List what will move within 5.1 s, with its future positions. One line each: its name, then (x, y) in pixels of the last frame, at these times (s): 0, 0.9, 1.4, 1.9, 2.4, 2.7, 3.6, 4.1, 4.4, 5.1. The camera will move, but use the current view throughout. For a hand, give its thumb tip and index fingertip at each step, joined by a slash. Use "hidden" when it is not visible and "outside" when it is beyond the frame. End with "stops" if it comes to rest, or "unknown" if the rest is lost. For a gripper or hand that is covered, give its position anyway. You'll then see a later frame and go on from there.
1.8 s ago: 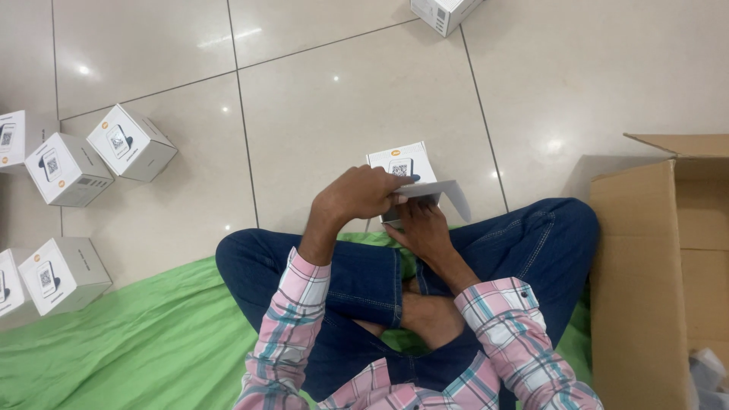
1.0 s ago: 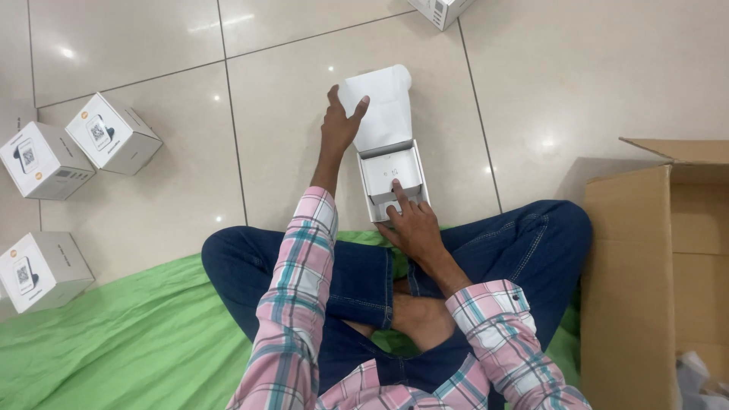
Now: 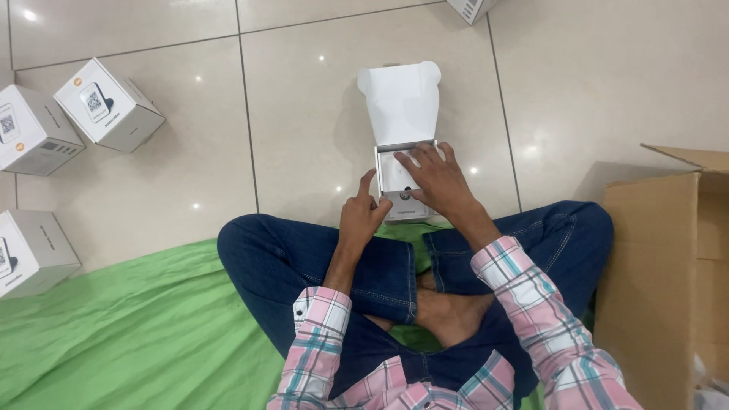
folded white cardboard insert: (403, 170) (501, 133) (473, 155) (494, 164) stops
left hand: (386, 200)/(370, 168) (385, 200)/(371, 162) (389, 200)/(410, 176) (389, 197)/(392, 185) (383, 199)/(364, 152) (377, 196)/(375, 164) (384, 207)/(388, 171) (381, 205)/(387, 173) (388, 206)/(390, 180) (382, 200)/(381, 188)
right hand: (414, 194)/(400, 154) (496, 142)/(518, 124) (461, 176)/(474, 145) (411, 176)/(411, 154) (408, 167)/(389, 148) (416, 162)/(389, 145) (412, 169)/(392, 147) (419, 173)/(407, 155) (409, 184)/(409, 174) (603, 286)/(606, 276)

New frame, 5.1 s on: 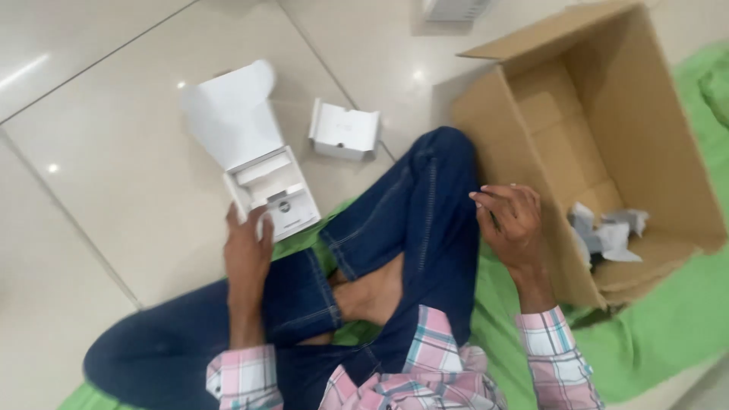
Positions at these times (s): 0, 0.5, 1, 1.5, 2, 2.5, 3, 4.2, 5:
white product box with hinged lid: (271, 194) (294, 201) (294, 201) (294, 201) (294, 201) (294, 201) (280, 203) stops
coiled black cable: hidden hidden hidden hidden (611, 201) (326, 210) (278, 217) (237, 212) (237, 212)
power adapter in translucent wrap: hidden (600, 214) (602, 221) (630, 207) (622, 209) (574, 191) hidden (293, 216) (294, 235)
left hand: (266, 220)/(262, 209) (236, 227)/(221, 212) (561, 221)/(577, 211) (528, 249)/(525, 248) (563, 207)/(579, 187) (313, 225)/(310, 215) (300, 232)/(267, 211) (293, 225)/(289, 208) (308, 244)/(290, 214)
right hand: (480, 203)/(477, 195) (592, 224)/(597, 200) (576, 223)/(597, 205) (602, 202)/(627, 191) (597, 210)/(624, 190) (529, 187)/(536, 163) (307, 213)/(298, 203) (318, 198)/(317, 175) (305, 215)/(301, 213)

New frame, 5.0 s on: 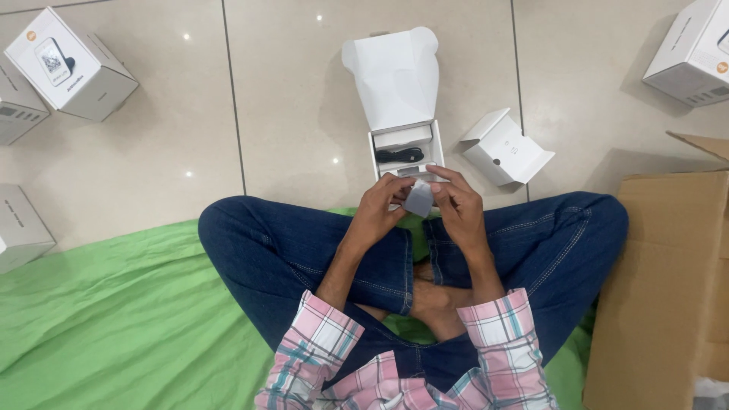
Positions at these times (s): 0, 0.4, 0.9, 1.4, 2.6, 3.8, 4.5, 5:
white product box with hinged lid: (407, 159) (407, 159) (407, 159) (393, 147) (395, 146) (397, 163) (397, 163) (395, 157)
folded white cardboard insert: (509, 149) (509, 149) (509, 149) (509, 149) (509, 149) (484, 140) (401, 146) (394, 139)
power adapter in translucent wrap: (419, 197) (420, 197) (410, 187) (408, 169) (386, 140) (394, 150) hidden hidden
left hand: (412, 211)/(417, 176) (415, 216)/(420, 171) (411, 204)/(411, 161) (384, 180)/(383, 155) (382, 193)/(389, 174) (375, 177)/(367, 135) (379, 187)/(367, 113) (374, 146)/(351, 119)
right hand: (433, 184)/(425, 180) (438, 184)/(445, 163) (410, 212)/(418, 163) (409, 189)/(424, 153) (398, 149)/(395, 132) (491, 177)/(518, 128) (438, 170)/(413, 119) (439, 157)/(419, 131)

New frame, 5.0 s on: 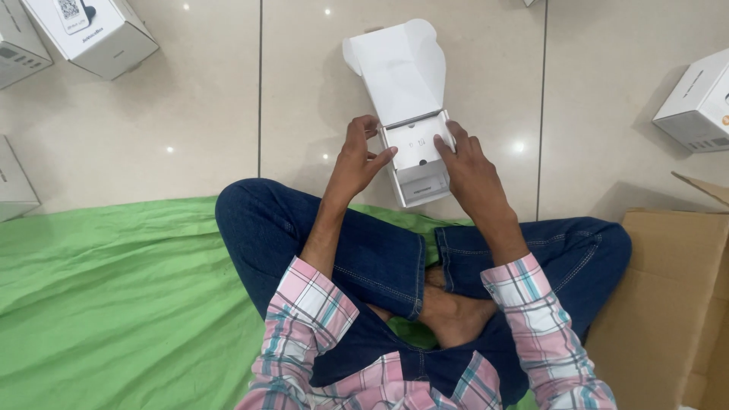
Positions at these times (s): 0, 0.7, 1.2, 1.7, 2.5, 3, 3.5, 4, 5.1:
white product box with hinged lid: (418, 159) (410, 186) (410, 180) (415, 182) (426, 176) (430, 176) (426, 156) (420, 152) (419, 152)
folded white cardboard insert: (416, 143) (412, 172) (411, 164) (416, 170) hidden hidden hidden hidden hidden
left hand: (396, 148)/(376, 119) (397, 155)/(389, 142) (388, 147)/(387, 133) (400, 153)/(395, 128) (398, 181)/(403, 136) (378, 162)/(395, 132) (408, 169)/(396, 141) (403, 170)/(383, 137) (400, 174)/(384, 159)
right hand: (456, 166)/(440, 138) (425, 198)/(416, 188) (414, 189)/(411, 173) (454, 185)/(495, 114) (449, 188)/(452, 135) (481, 177)/(476, 140) (448, 183)/(455, 152) (441, 175)/(452, 146) (439, 187)/(456, 165)

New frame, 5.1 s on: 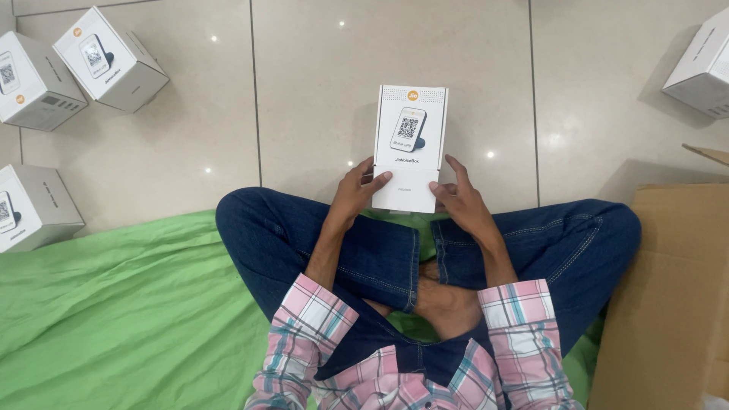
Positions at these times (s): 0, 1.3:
white product box with hinged lid: (409, 148) (394, 117)
left hand: (389, 173)/(377, 159) (376, 151)/(389, 123)
right hand: (431, 182)/(450, 157) (415, 164)/(413, 140)

